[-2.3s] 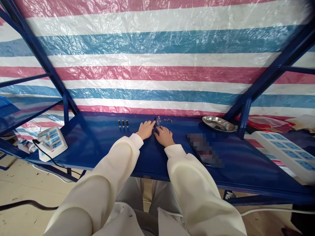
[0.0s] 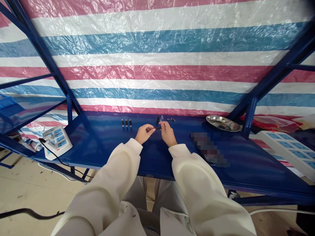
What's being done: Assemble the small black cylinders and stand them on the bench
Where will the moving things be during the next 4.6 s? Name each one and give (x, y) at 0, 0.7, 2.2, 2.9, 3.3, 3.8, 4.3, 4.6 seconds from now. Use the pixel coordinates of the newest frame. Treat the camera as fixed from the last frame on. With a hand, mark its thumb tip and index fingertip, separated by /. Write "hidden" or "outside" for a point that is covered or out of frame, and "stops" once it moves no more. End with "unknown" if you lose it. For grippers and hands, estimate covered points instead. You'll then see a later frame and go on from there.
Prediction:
small black cylinder: (153, 128) (137, 121) (135, 122) stops
small black cylinder: hidden hidden hidden hidden (154, 122) (149, 126) stops
left hand: (155, 129)/(154, 129) (134, 119)/(136, 119) (135, 120)/(136, 118) (156, 126)/(160, 118) (154, 123)/(154, 123) (151, 126)/(151, 127) stops
right hand: (162, 123)/(158, 124) (158, 128)/(155, 125) (162, 130)/(159, 128) (158, 129)/(159, 124) stops

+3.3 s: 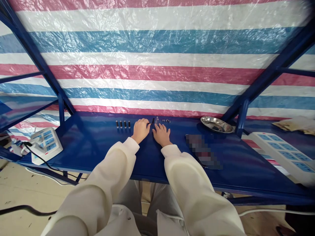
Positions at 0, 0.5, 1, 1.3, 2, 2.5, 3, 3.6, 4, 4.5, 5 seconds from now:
small black cylinder: (149, 123) (144, 128) (144, 128) (144, 128) (142, 128) (142, 128) (142, 128) (146, 125) (151, 130) (150, 128) (136, 122)
small clear tube cap: hidden hidden (155, 121) (154, 121) (153, 131) (156, 128) (152, 127) (154, 126) (155, 128) (153, 127) hidden
left hand: (149, 124)/(149, 124) (146, 127)/(146, 129) (146, 127)/(146, 129) (145, 127)/(145, 128) (144, 126)/(143, 127) (144, 126)/(144, 127) (143, 126)/(143, 127) (146, 125)/(145, 125) (151, 131)/(151, 130) (149, 130)/(150, 129) (134, 118)/(136, 119)
right hand: (154, 129)/(155, 124) (153, 128)/(154, 124) (152, 129)/(154, 125) (152, 129)/(151, 125) (151, 132)/(151, 130) (156, 129)/(155, 129) (157, 123)/(155, 126) (158, 122)/(156, 124) (162, 121)/(159, 120) (158, 125)/(156, 117) (152, 128)/(151, 118)

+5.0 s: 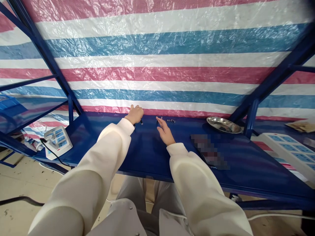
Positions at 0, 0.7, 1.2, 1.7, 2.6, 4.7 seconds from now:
small clear tube cap: (161, 119) (161, 119) (161, 119) (161, 119) (161, 119) (158, 124)
left hand: (139, 118)/(140, 119) (137, 119)/(139, 121) (140, 120)/(141, 118) (157, 125)/(159, 115) (152, 129)/(151, 129) (156, 126)/(153, 127)
right hand: (157, 127)/(156, 118) (156, 126)/(154, 119) (158, 128)/(155, 123) (163, 131)/(161, 125) (157, 124)/(159, 121) (159, 122)/(158, 124)

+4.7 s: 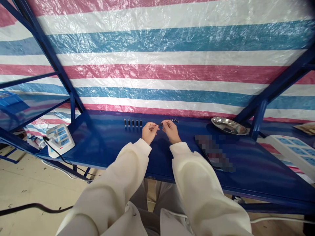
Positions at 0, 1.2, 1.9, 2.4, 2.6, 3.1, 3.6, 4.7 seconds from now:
small black cylinder: (158, 125) (146, 124) stops
left hand: (160, 126)/(156, 126) (162, 127)/(157, 135) (151, 128)/(146, 132) (154, 127)/(148, 133) (155, 128)/(149, 133) (155, 128)/(149, 133) (155, 129)/(150, 133) (150, 133)/(151, 128)
right hand: (163, 121)/(162, 124) (145, 127)/(148, 128) (166, 120)/(166, 121) (176, 123)/(174, 119) (177, 123)/(174, 120) (178, 123)/(175, 121) (179, 122)/(177, 118) (158, 135)/(156, 134)

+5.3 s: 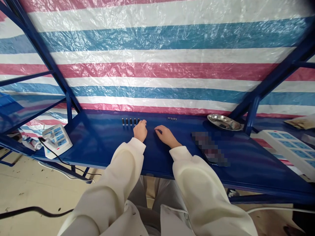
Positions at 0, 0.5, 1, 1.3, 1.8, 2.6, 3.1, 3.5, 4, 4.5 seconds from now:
small black cylinder: (144, 121) (153, 125) (154, 128) (152, 128) (153, 128) (153, 128) (160, 117) stops
small clear tube cap: hidden (157, 125) (159, 122) (155, 125) (156, 127) (156, 128) (158, 122) (160, 119) (161, 116) (162, 116)
left hand: (145, 124)/(148, 122) (153, 125)/(154, 123) (153, 126)/(153, 125) (154, 125)/(153, 126) (154, 128)/(155, 127) (152, 130)/(153, 127) (154, 131)/(155, 129) (155, 132)/(157, 130) (155, 132)/(157, 131) (146, 128)/(142, 117)
right hand: (157, 130)/(153, 130) (159, 122)/(158, 126) (163, 121)/(162, 122) (156, 126)/(154, 127) (154, 129)/(152, 129) (155, 131)/(153, 131) (162, 118)/(162, 120) (160, 118)/(160, 119) (161, 120)/(161, 120) (161, 121)/(163, 120)

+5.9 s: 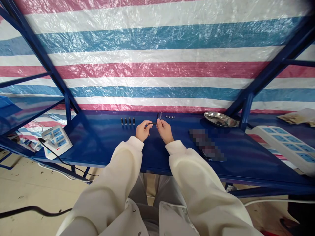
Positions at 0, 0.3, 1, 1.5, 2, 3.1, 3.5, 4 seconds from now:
small black cylinder: (152, 124) (153, 124) (150, 126) (149, 126) (148, 126) (149, 128) (151, 128) (161, 120)
small clear tube cap: (157, 123) (157, 123) (155, 123) (154, 124) (153, 125) (151, 125) hidden hidden
left hand: (152, 125)/(152, 124) (150, 123)/(151, 126) (147, 121)/(148, 131) (148, 123)/(144, 129) (147, 120)/(143, 128) (150, 122)/(147, 131) (150, 122)/(145, 132) (153, 126)/(147, 134)
right hand: (157, 119)/(157, 127) (157, 119)/(157, 127) (154, 121)/(155, 128) (155, 123)/(154, 126) (154, 122)/(155, 129) (149, 130)/(150, 131) (151, 130)/(155, 132) (160, 122)/(162, 124)

